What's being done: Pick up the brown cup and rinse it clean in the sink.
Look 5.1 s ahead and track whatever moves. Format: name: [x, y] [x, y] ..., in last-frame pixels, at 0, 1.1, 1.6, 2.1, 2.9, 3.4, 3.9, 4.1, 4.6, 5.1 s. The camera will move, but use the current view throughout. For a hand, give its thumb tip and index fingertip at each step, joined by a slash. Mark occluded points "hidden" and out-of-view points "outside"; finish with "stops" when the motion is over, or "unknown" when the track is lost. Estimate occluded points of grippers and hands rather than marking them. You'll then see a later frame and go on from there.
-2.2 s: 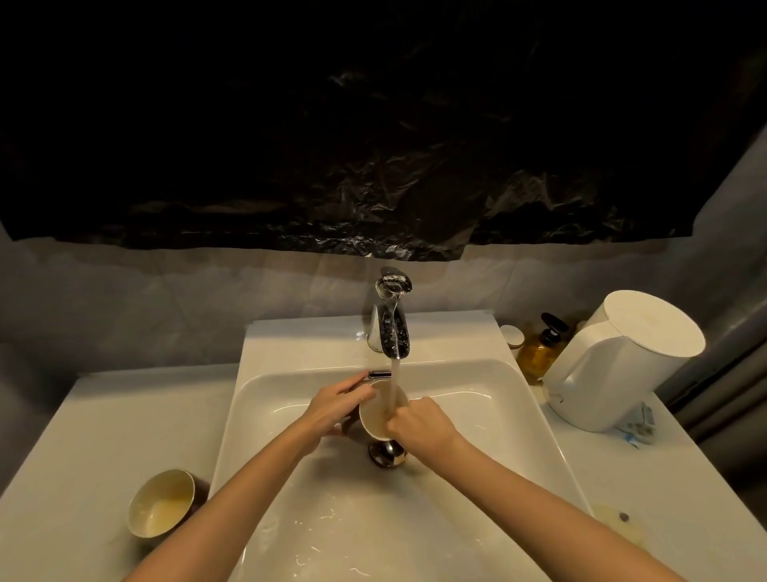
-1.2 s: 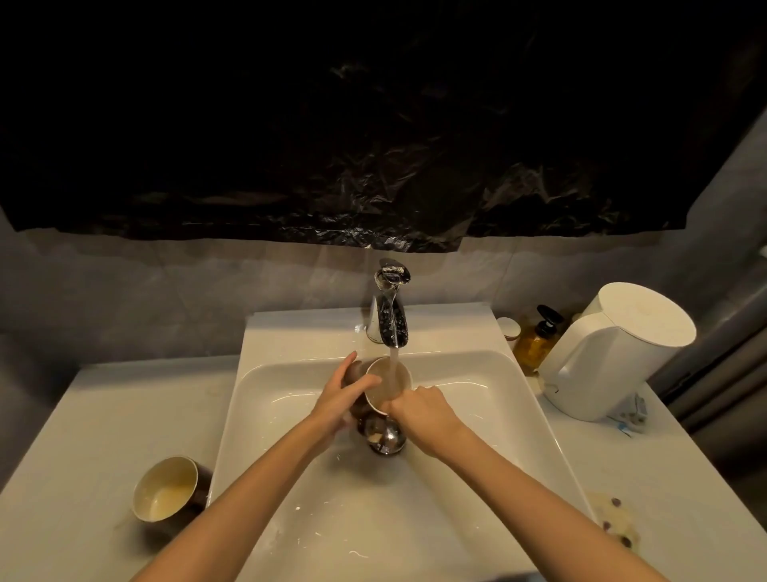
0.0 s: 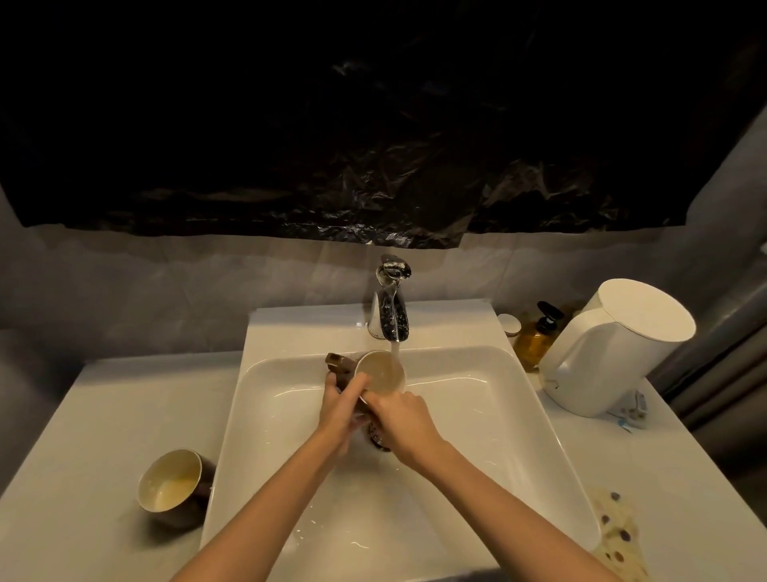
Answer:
brown mug with white interior: [375, 380] [373, 391] [374, 391] [372, 403] [371, 412] [378, 397] [379, 390] [376, 401] [385, 384] [380, 394]
left hand: [377, 379]/[360, 371] [366, 379]/[353, 357] [368, 377]/[363, 357] [371, 380]/[367, 367] [360, 374]/[358, 357] [380, 382]/[378, 388] [386, 373]/[379, 352] [386, 366]/[388, 362] [387, 354]/[376, 347] [352, 380]/[349, 395]
right hand: [376, 408]/[358, 390] [394, 417]/[383, 410] [372, 420]/[364, 406] [377, 418]/[369, 403] [376, 416]/[375, 411] [380, 420]/[372, 411] [405, 413]/[381, 396] [410, 402]/[375, 390] [398, 411]/[382, 400] [373, 406]/[373, 387]

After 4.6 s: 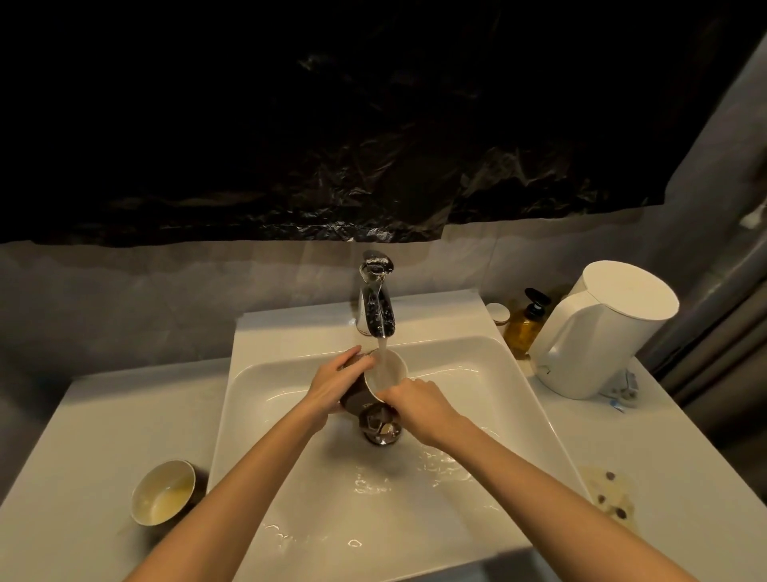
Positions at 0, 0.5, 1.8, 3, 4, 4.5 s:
brown mug with white interior: [375, 380] [371, 390] [366, 381] [361, 380] [362, 381] [358, 387]
left hand: [374, 351]/[364, 344] [341, 379]/[340, 393] [352, 370]/[367, 373] [341, 370]/[336, 384] [324, 365]/[342, 371] [325, 361]/[341, 371]
right hand: [389, 407]/[373, 396] [364, 403]/[363, 384] [360, 364]/[370, 351] [381, 349]/[376, 345] [381, 338]/[367, 351] [366, 339]/[373, 348]

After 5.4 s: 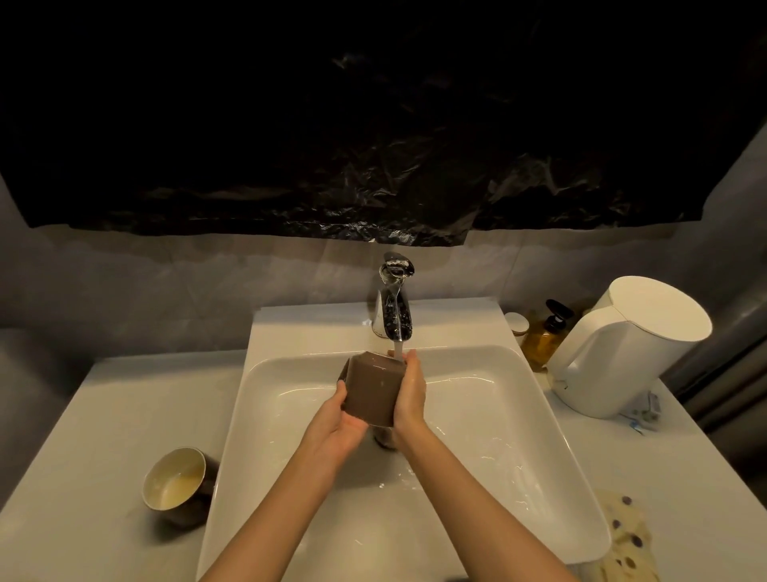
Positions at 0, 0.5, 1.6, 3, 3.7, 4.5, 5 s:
brown mug with white interior: [373, 389] [369, 388] [370, 392] [386, 407] [368, 396] [381, 404] [393, 410]
left hand: [351, 379]/[369, 376] [341, 368]/[359, 362] [358, 375]/[358, 373] [386, 388]/[371, 386] [362, 371]/[347, 372] [341, 400]/[321, 410] [328, 422]/[321, 378]
right hand: [405, 351]/[382, 357] [390, 359]/[365, 370] [400, 389]/[386, 374] [396, 375]/[388, 365] [413, 314]/[397, 273] [365, 411]/[383, 358] [376, 451]/[388, 369]

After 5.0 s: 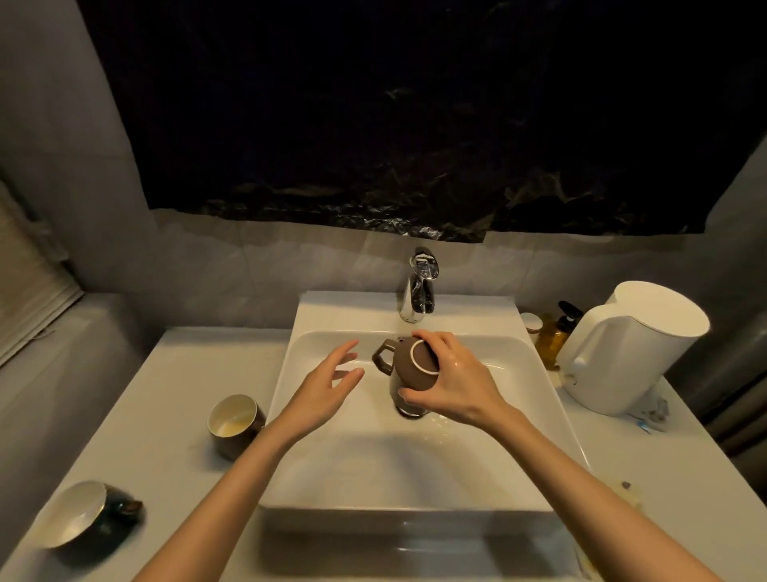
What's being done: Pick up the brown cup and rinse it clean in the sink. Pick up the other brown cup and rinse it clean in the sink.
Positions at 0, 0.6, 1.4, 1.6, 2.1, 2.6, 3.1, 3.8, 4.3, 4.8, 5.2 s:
brown mug with white interior: [415, 364] [341, 372] [158, 400] [137, 413] [132, 445] [128, 450] stops
brown mug with white interior: [237, 425] [237, 425] [237, 425] [237, 425] [237, 425] [237, 425] [233, 426] [204, 423] [239, 343] [386, 381] [474, 370]
left hand: [363, 367]/[358, 336] [285, 351]/[298, 361] [102, 410]/[108, 407] [82, 415]/[90, 418] [86, 439]/[94, 439] [86, 446]/[94, 440] [191, 431]/[200, 373] [189, 449]/[212, 391] [213, 363]/[223, 313] [373, 366]/[381, 367] [390, 363]/[385, 363]
right hand: [400, 389]/[413, 330] [341, 375]/[353, 330] [183, 380]/[181, 373] [156, 390]/[155, 395] [151, 424]/[157, 418] [137, 419]/[152, 425] [238, 446]/[252, 422] [213, 430]/[216, 432] [256, 357]/[256, 367] [407, 389]/[407, 402] [472, 383]/[468, 373]

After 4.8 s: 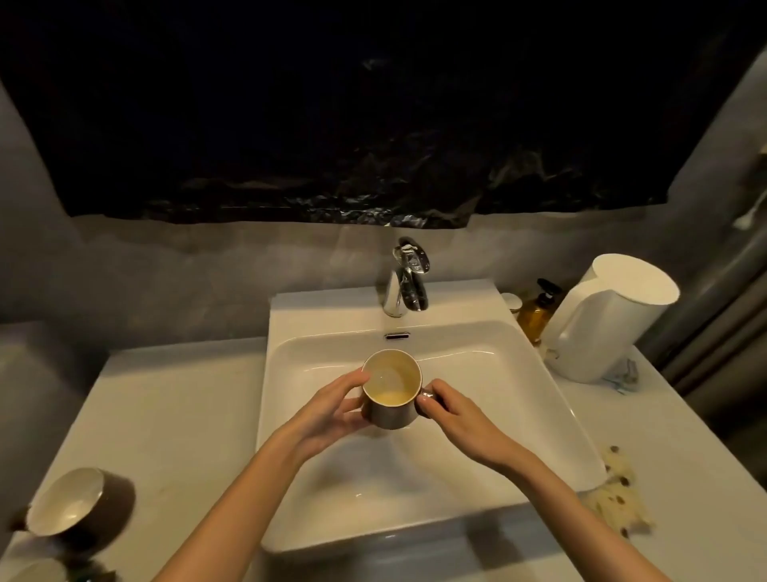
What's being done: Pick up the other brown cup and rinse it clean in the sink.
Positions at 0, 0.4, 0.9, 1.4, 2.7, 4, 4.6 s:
brown mug with white interior: [391, 389] [475, 362] [470, 353] [425, 376] [411, 346] [391, 351] [391, 345]
left hand: [376, 375]/[381, 373] [388, 366]/[380, 365] [372, 373]/[369, 372] [409, 369]/[398, 374] [403, 331]/[403, 334] [392, 331]/[380, 329] [391, 330]/[381, 332]
right hand: [417, 395]/[418, 408] [477, 376]/[469, 365] [475, 376]/[471, 368] [453, 376]/[455, 388] [422, 263]/[418, 231] [425, 375]/[412, 373] [399, 377]/[387, 367]

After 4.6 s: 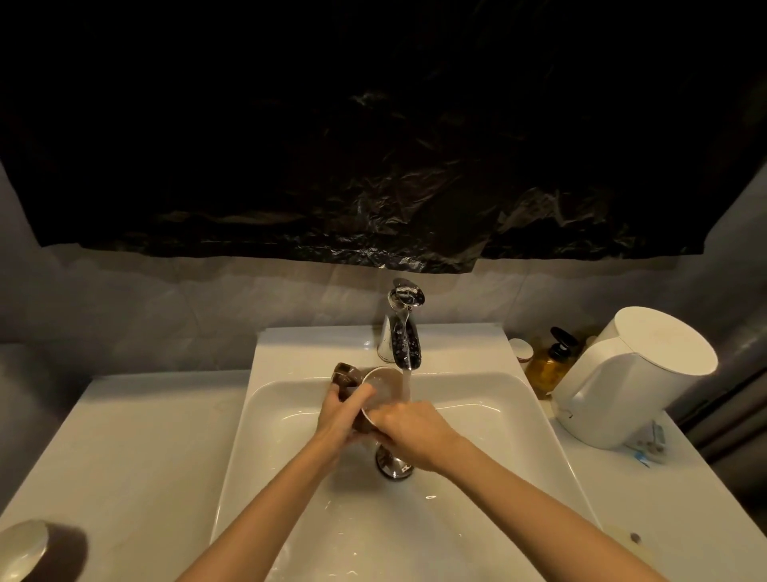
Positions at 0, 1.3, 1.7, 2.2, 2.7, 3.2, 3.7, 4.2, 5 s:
brown mug with white interior: [378, 400] [372, 402] [381, 418] [370, 416] [395, 425] [437, 400] [389, 421] [411, 411] [408, 407]
left hand: [377, 386]/[368, 384] [365, 381]/[354, 369] [370, 398]/[367, 380] [360, 403]/[368, 408] [368, 430]/[379, 413] [392, 439]/[396, 424] [375, 419]/[355, 391] [395, 416]/[401, 394] [382, 391]/[394, 413]
right hand: [384, 438]/[372, 425] [387, 426]/[385, 409] [394, 408]/[394, 407] [387, 373]/[389, 403] [395, 402]/[400, 417] [441, 445]/[433, 439] [408, 408]/[422, 430] [430, 416]/[430, 427] [399, 434]/[408, 439]

